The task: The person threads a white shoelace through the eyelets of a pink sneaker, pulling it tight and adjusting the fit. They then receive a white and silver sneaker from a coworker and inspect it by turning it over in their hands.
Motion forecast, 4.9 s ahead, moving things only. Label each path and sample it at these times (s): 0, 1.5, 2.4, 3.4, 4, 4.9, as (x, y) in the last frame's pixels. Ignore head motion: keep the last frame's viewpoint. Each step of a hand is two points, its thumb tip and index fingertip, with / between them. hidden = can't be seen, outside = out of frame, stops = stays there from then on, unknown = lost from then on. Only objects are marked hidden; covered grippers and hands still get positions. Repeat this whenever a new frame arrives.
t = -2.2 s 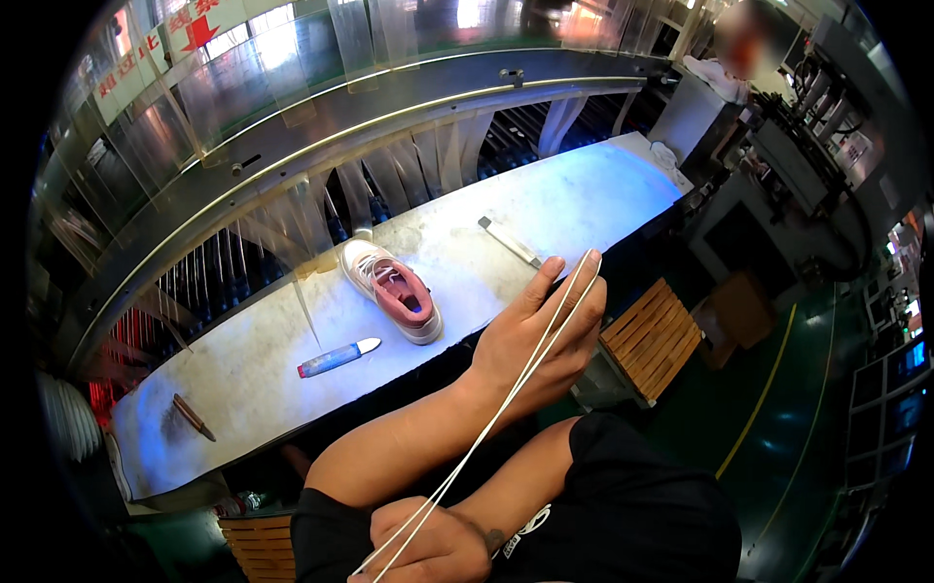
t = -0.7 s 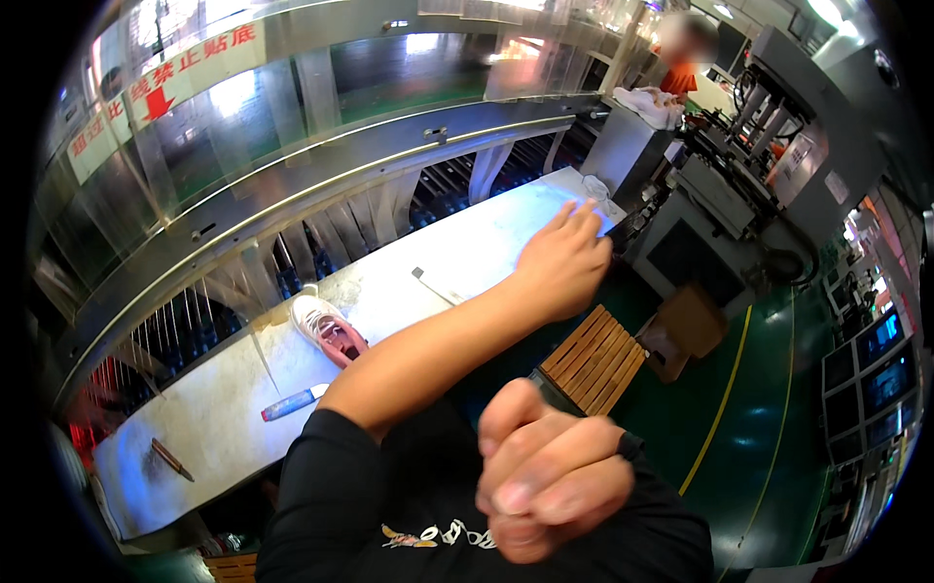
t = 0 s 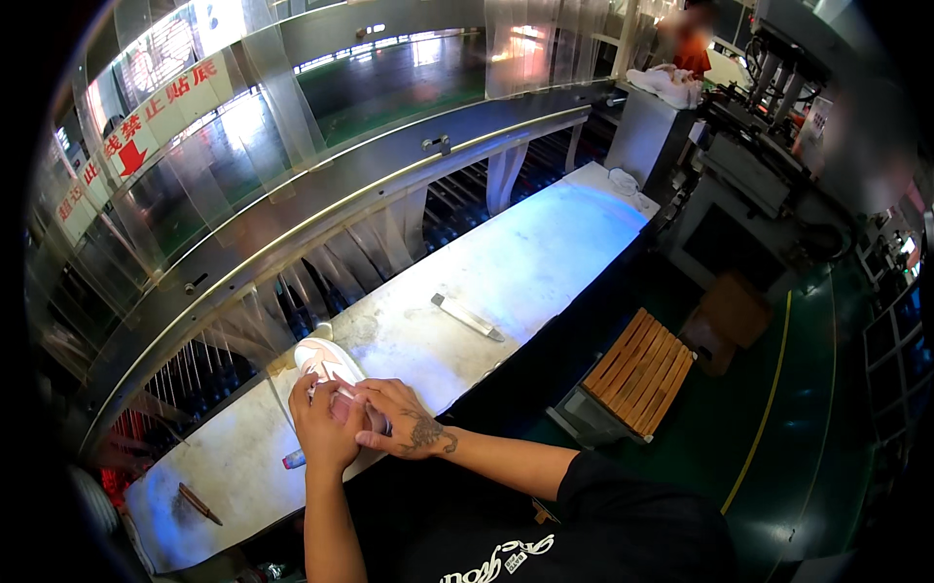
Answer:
pink and white sneaker: (333, 379) (336, 450) (385, 407) (338, 425) (336, 447) (338, 447)
silver pen with red end: (296, 459) (296, 459) (287, 454) (227, 494) stops
left hand: (357, 403)/(336, 387) (317, 417)/(314, 419) (289, 457)/(280, 450) (351, 466)/(303, 431) (331, 463)/(282, 441) (307, 462)/(284, 449)
right hand: (360, 440)/(355, 385) (370, 460)/(359, 423) (406, 441)/(417, 402) (378, 460)/(374, 419) (386, 480)/(370, 431) (386, 467)/(381, 422)

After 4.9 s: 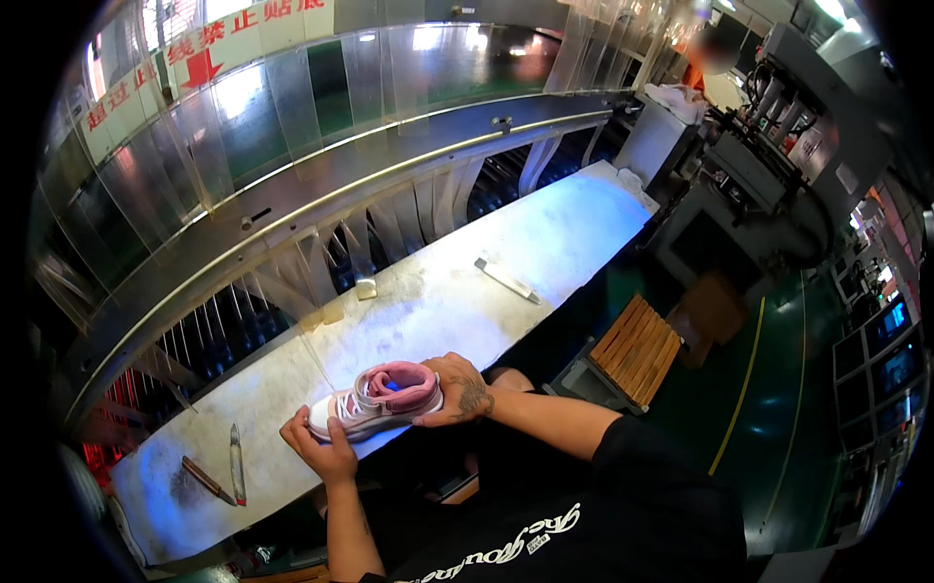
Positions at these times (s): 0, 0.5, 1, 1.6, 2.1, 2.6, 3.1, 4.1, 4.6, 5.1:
pink and white sneaker: (375, 401) (380, 396) (370, 404) (359, 406) (374, 415) (378, 414) (382, 416) (430, 385) stops
left hand: (332, 422)/(306, 409) (334, 429)/(318, 414) (306, 424)/(303, 409) (304, 419)/(296, 402) (315, 416)/(310, 410) (318, 413)/(313, 409) (321, 415)/(317, 410) (378, 404)/(350, 394) stops
right hand: (420, 422)/(413, 377) (414, 400)/(413, 376) (423, 416)/(409, 385) (718, 372)/(715, 275) (642, 435)/(630, 295) (426, 400)/(408, 387) (425, 397)/(411, 389) (479, 333)/(445, 330) (478, 341)/(438, 341) (468, 352)/(440, 343)

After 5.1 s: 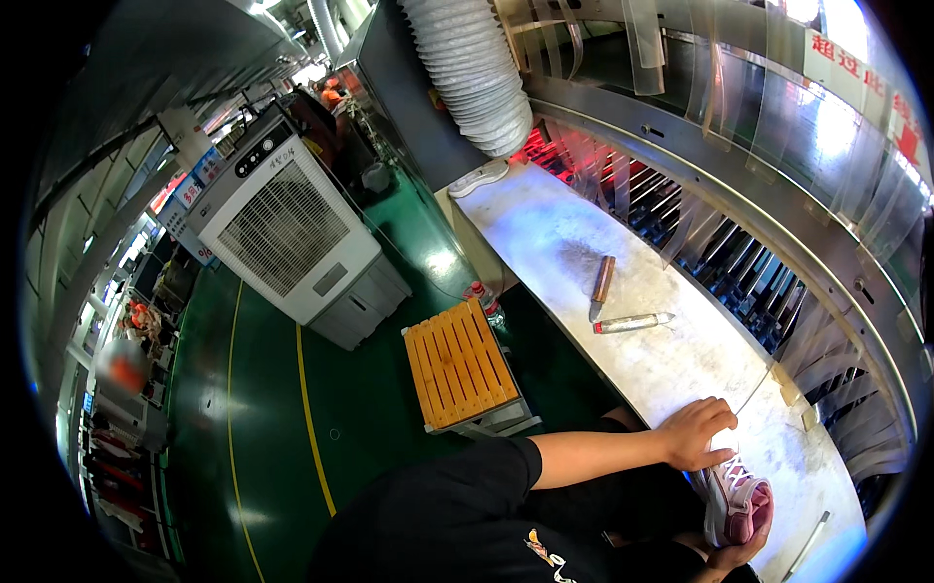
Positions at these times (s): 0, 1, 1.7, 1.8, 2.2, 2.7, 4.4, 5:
pink and white sneaker: (734, 496) (733, 496) (735, 495) (736, 496) (731, 494) (723, 480) (740, 475) (757, 457)
left hand: (727, 452)/(730, 425) (728, 452)/(729, 426) (728, 452)/(731, 425) (728, 452)/(731, 425) (709, 486)/(735, 439) (700, 475)/(724, 434) (705, 474)/(731, 421) (739, 427)/(742, 401)
right hand: (763, 521)/(767, 492) (768, 527)/(765, 491) (769, 525)/(764, 489) (769, 525)/(765, 490) (765, 520)/(757, 490) (748, 516)/(743, 494) (798, 508)/(774, 493) (796, 479)/(776, 474)

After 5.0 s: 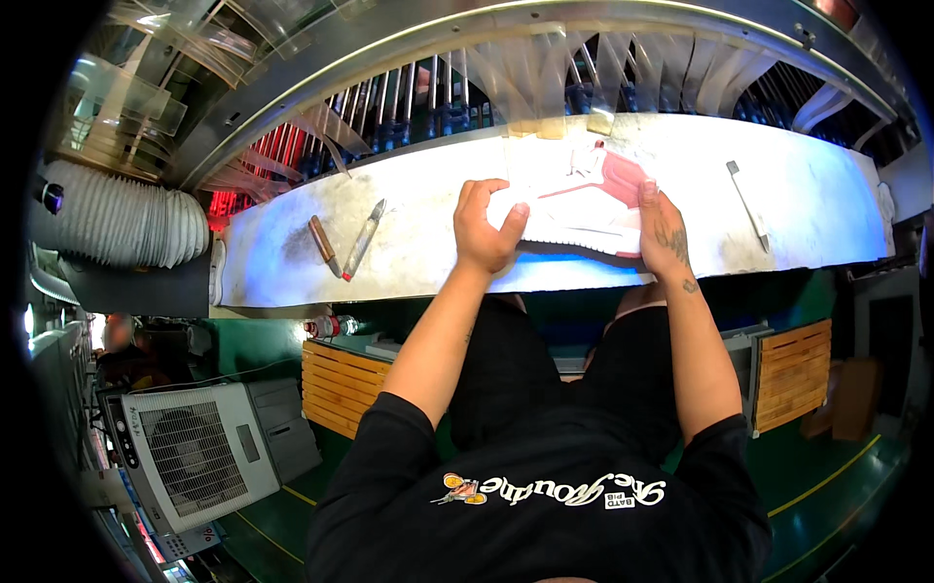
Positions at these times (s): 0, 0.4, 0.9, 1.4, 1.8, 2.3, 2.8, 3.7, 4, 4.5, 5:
pink and white sneaker: (581, 207) (573, 207) (575, 212) (561, 248) (558, 259) (559, 267) (568, 267) (560, 270) (536, 248) stops
left hand: (526, 210)/(507, 188) (517, 209)/(502, 189) (478, 188)/(503, 180) (479, 190)/(490, 189) (472, 192)/(488, 194) (479, 194)/(495, 197) (483, 195)/(504, 199) (474, 187)/(493, 186) (473, 225)/(444, 204) (456, 250)/(426, 233) (453, 250)/(424, 234)
right hand: (646, 181)/(630, 194) (650, 181)/(630, 191) (633, 208)/(627, 193) (605, 313)/(605, 304) (617, 315)/(621, 307) (617, 275)/(628, 245) (625, 280)/(634, 247) (593, 324)/(618, 261) (598, 316)/(625, 227) unknown

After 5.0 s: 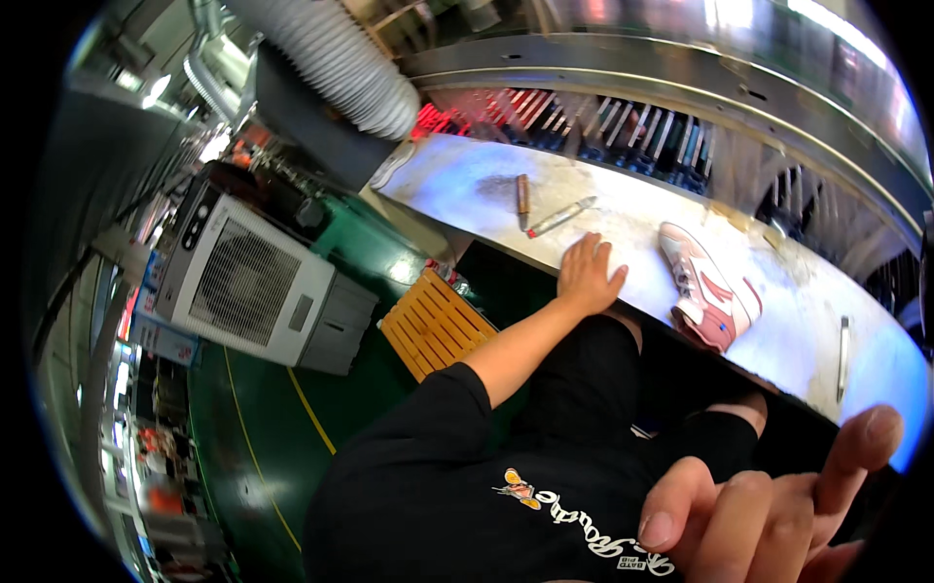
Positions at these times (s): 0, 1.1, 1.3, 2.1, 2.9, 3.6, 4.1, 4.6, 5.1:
pink and white sneaker: (708, 289) (708, 289) (708, 289) (722, 273) (753, 277) stops
left hand: (622, 269)/(607, 243) (615, 269)/(602, 245) (613, 274)/(603, 253) (616, 307)/(607, 271) (624, 306)/(612, 266) (609, 304)/(602, 269) (601, 294)/(593, 261) stops

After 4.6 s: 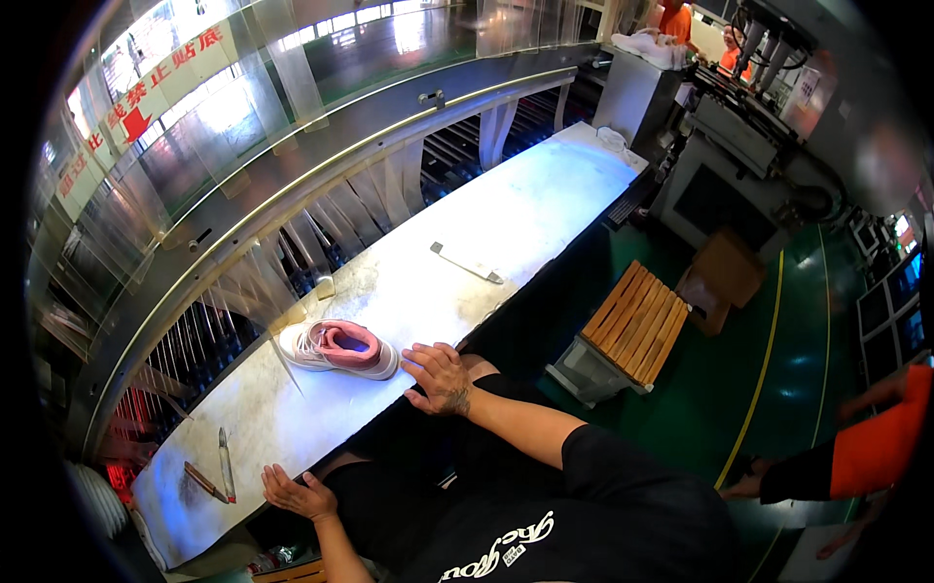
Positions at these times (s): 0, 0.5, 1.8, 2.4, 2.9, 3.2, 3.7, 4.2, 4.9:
left hand: (304, 472)/(272, 465) (303, 472)/(273, 465) (304, 472)/(273, 464) (306, 473)/(274, 465) (317, 466)/(284, 460) (316, 464)/(284, 459) (319, 461)/(285, 456) (318, 467)/(284, 459) (296, 473)/(268, 464)
right hand: (408, 391)/(403, 362) (407, 393)/(403, 362) (408, 394)/(404, 362) (409, 394)/(405, 361) (419, 383)/(415, 351) (420, 381)/(417, 349) (420, 378)/(417, 346) (421, 386)/(414, 354) (404, 408)/(396, 366)

